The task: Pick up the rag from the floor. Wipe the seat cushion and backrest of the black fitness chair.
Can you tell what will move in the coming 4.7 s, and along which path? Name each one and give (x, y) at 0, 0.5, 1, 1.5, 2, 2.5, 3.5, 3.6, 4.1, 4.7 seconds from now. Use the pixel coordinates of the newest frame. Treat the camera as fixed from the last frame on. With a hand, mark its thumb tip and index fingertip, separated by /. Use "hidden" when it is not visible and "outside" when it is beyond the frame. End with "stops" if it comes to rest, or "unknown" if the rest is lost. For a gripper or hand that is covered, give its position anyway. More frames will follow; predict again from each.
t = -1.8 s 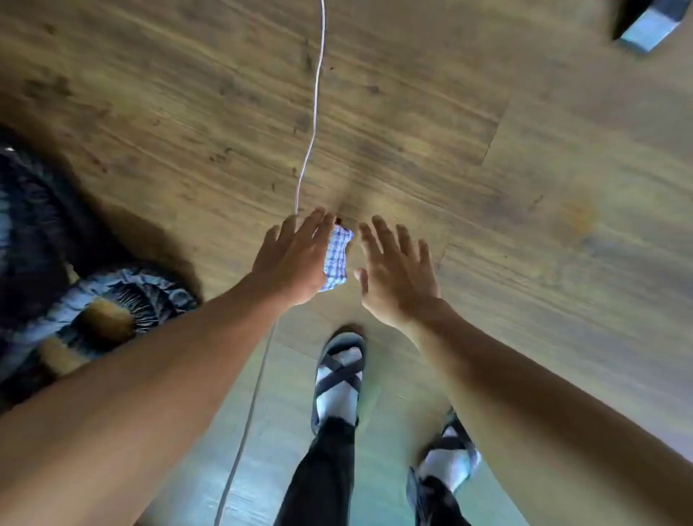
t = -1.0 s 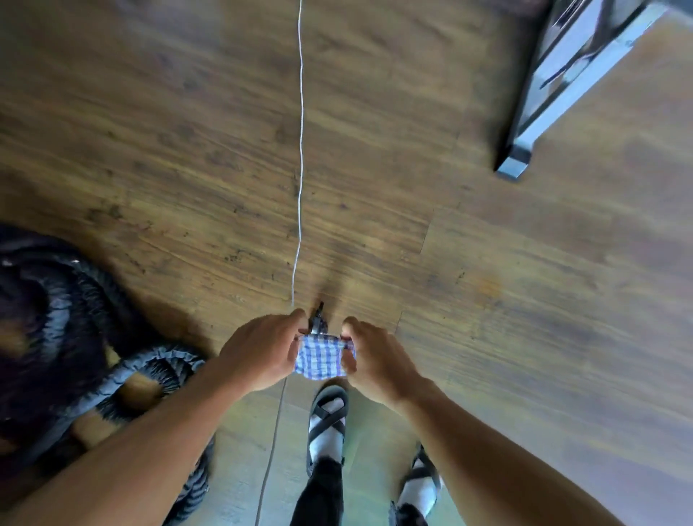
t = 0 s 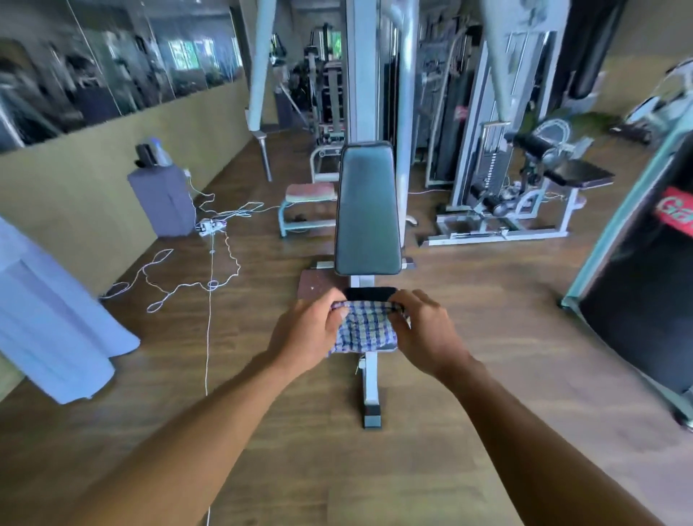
blue and white checkered rag: (365, 326) (441, 315) (418, 258) (377, 289) (379, 300) (379, 306) (383, 318) (385, 313) (385, 315) (380, 325)
left hand: (343, 304)/(343, 302) (427, 284)/(425, 284) (408, 240)/(404, 242) (365, 276)/(364, 275) (359, 308)/(353, 304) (363, 312)/(359, 308) stops
right hand: (394, 312)/(391, 305) (473, 312)/(464, 304) (445, 255)/(440, 251) (393, 278)/(391, 275) (392, 306)/(393, 299) (369, 309)/(371, 302) (375, 321)/(375, 312) (377, 313)/(379, 305) (376, 316)/(379, 307) (371, 329)/(374, 319)

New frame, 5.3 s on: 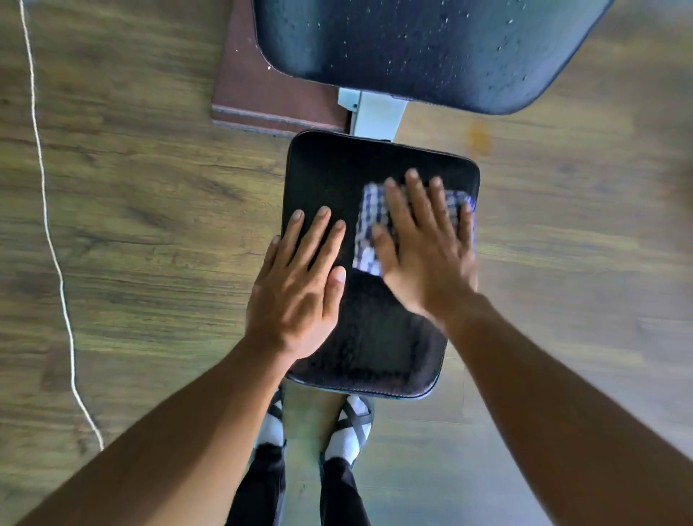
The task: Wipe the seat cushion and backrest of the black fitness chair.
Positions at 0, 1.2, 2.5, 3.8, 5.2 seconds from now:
blue and white checkered rag: (414, 232) (407, 213) (421, 185) (418, 230) (345, 238)
left hand: (333, 267)/(333, 225) (333, 267)/(333, 226) (330, 269)/(334, 224) (329, 270)/(335, 226) (373, 236)/(361, 193)
right hand: (383, 222)/(397, 177) (372, 211)/(381, 162) (391, 173)/(413, 133) (387, 221)/(397, 178) (414, 224)/(424, 189)

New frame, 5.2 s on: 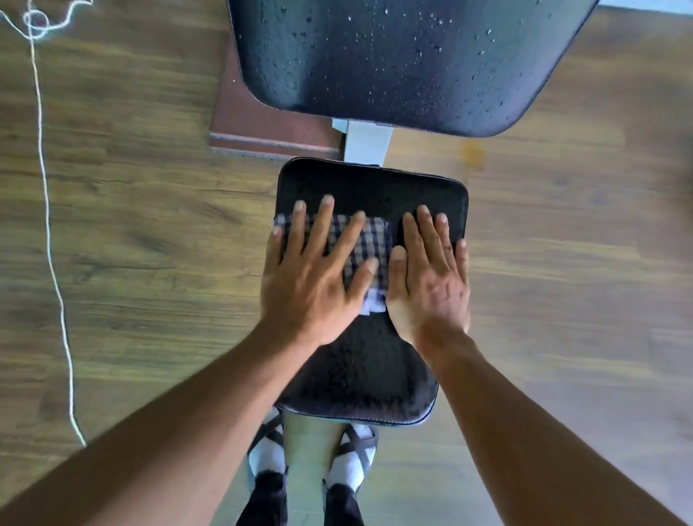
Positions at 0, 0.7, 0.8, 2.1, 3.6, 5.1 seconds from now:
blue and white checkered rag: (334, 264) (328, 206) (325, 243) (326, 336) (406, 259) (364, 216)
left hand: (362, 260)/(349, 217) (354, 205)/(343, 165) (349, 241)/(341, 199) (352, 333)/(341, 285) (322, 283)/(298, 239) (306, 277)/(293, 235)
right hand: (401, 247)/(412, 212) (397, 251)/(411, 209) (398, 250)/(409, 208) (403, 248)/(411, 209) (381, 278)/(374, 237) (322, 228)/(327, 185)

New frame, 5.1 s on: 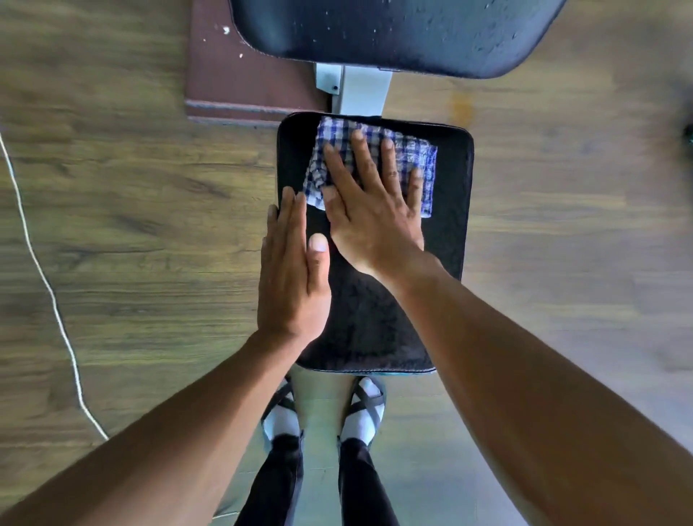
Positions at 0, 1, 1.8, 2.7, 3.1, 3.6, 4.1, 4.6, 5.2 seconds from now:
blue and white checkered rag: (372, 170) (342, 196) (343, 282) (400, 324) (397, 153) (395, 160) outside hidden hidden
left hand: (321, 235)/(300, 196) (366, 217)/(352, 173) (365, 308)/(351, 262) (343, 199)/(337, 167) (340, 174)/(323, 136) (340, 185)/(324, 139) outside unknown
right hand: (331, 185)/(331, 140) (416, 204)/(429, 164) (417, 206)/(429, 164) (390, 348)/(381, 302) (372, 165)/(375, 121) (375, 183)/(381, 152) outside unknown

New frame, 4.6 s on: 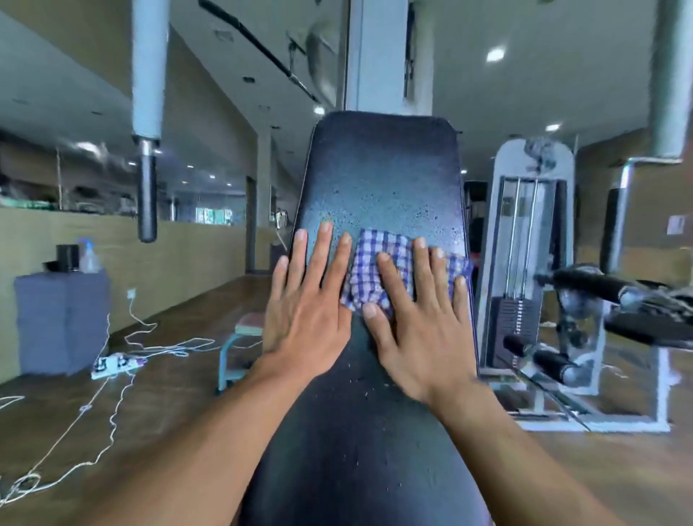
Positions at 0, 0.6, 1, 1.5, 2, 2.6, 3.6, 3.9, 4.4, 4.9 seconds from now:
blue and white checkered rag: (403, 275) (395, 192) (369, 150) (394, 174) (417, 193) (363, 190) (401, 286) (332, 287) (338, 353) (332, 376)
left hand: (343, 297)/(338, 238) (350, 286)/(337, 243) (348, 288)/(335, 245) (349, 288)/(337, 241) (351, 287)/(338, 240) (348, 289)/(337, 244) (331, 286)/(335, 242) (343, 309)/(328, 251) (367, 371)/(362, 320) (362, 405)/(356, 348)
right hand: (372, 303)/(385, 255) (363, 207)/(371, 162) (339, 161)/(345, 115) (360, 192)/(371, 146) (387, 209)/(399, 163) (338, 215)/(333, 173) (362, 305)/(371, 256) (315, 312)/(317, 251) (413, 316)/(417, 271) (412, 316)/(416, 272)

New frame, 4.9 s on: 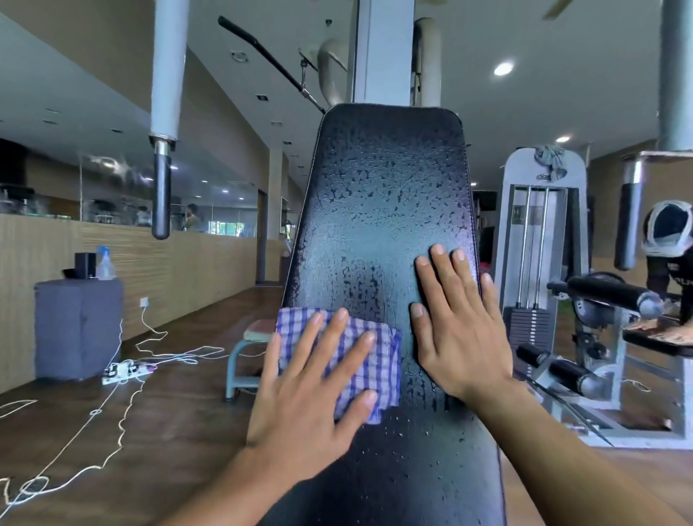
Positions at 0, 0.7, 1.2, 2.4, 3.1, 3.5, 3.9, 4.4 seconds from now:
blue and white checkered rag: (338, 363) (383, 359) (429, 277) (428, 499) (415, 476) (336, 468) (337, 479) (303, 406)
left hand: (367, 392)/(362, 336) (365, 360)/(383, 304) (342, 323)/(335, 271) (340, 324)/(334, 273) (340, 324)/(334, 274) (350, 383)/(351, 329) (367, 498)/(374, 429) (319, 414)/(322, 353)
right hand: (419, 303)/(423, 259) (384, 383)/(386, 330) (416, 286)/(423, 241) (419, 522)/(401, 459) (396, 489)/(392, 430) (316, 483)/(329, 417) (419, 429)/(428, 372) (414, 434)/(420, 378)

